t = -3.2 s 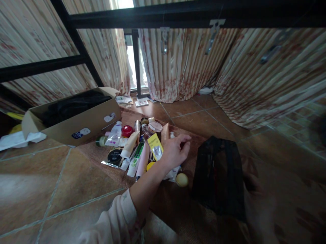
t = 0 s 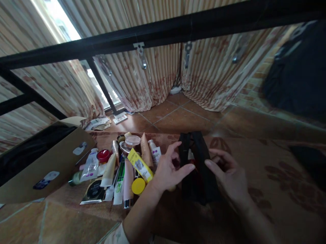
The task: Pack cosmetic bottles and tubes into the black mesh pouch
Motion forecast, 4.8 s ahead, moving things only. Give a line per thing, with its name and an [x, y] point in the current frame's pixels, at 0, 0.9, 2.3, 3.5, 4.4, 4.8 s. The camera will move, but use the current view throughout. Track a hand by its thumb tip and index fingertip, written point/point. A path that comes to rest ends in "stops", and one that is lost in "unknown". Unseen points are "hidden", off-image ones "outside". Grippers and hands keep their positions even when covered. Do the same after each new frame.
left hand: [192, 165]/[182, 143] [181, 159]/[186, 151] [184, 159]/[186, 152] stops
right hand: [206, 160]/[208, 151] [213, 156]/[212, 151] stops

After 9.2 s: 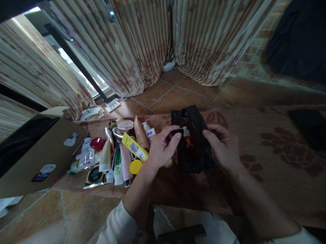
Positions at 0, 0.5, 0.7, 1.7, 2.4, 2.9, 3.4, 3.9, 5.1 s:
small pale yellow round jar: [169, 163] [169, 163] [169, 163] [169, 163] [169, 163] [169, 163] [169, 163] hidden [165, 130]
left hand: [180, 136]/[181, 130] [180, 135]/[181, 130] [180, 135]/[181, 130] [173, 133]/[173, 125] [161, 138]/[165, 131] [165, 143]/[165, 134] [169, 151]/[172, 146] [175, 166]/[177, 154] [159, 126]/[170, 121]

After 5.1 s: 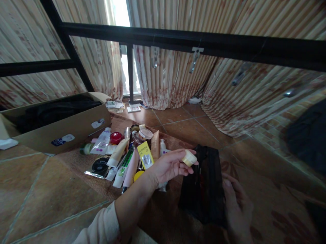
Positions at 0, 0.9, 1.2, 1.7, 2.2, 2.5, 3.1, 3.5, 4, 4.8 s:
left hand: [186, 153]/[196, 153] [183, 150]/[190, 156] stops

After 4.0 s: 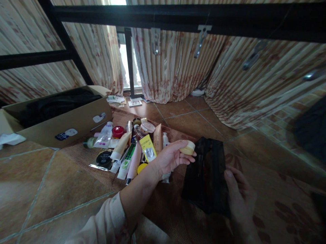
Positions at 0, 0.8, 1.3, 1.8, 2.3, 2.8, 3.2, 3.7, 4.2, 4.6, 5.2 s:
left hand: [187, 142]/[193, 148] [188, 142]/[193, 148] [187, 142]/[193, 148] [190, 144]/[192, 148] [191, 145]/[193, 148] [186, 143]/[195, 148] [185, 148]/[194, 148] [186, 151]/[192, 146] [194, 159]/[196, 148] [198, 162]/[200, 153] [199, 161]/[199, 155]

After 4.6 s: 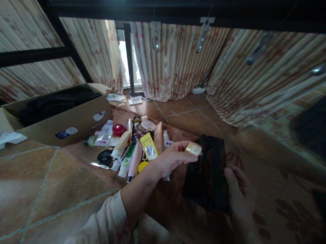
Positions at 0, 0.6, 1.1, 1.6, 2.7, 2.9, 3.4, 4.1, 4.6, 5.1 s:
small pale yellow round jar: [193, 150] [192, 150] [190, 151] [189, 152] [187, 156] stops
left hand: [199, 160]/[201, 151] [200, 159]/[200, 153] [195, 161]/[198, 152] [195, 160]/[198, 154] [191, 152]/[194, 151] [190, 154]/[195, 150] [190, 158]/[195, 151] [192, 154]/[195, 151] stops

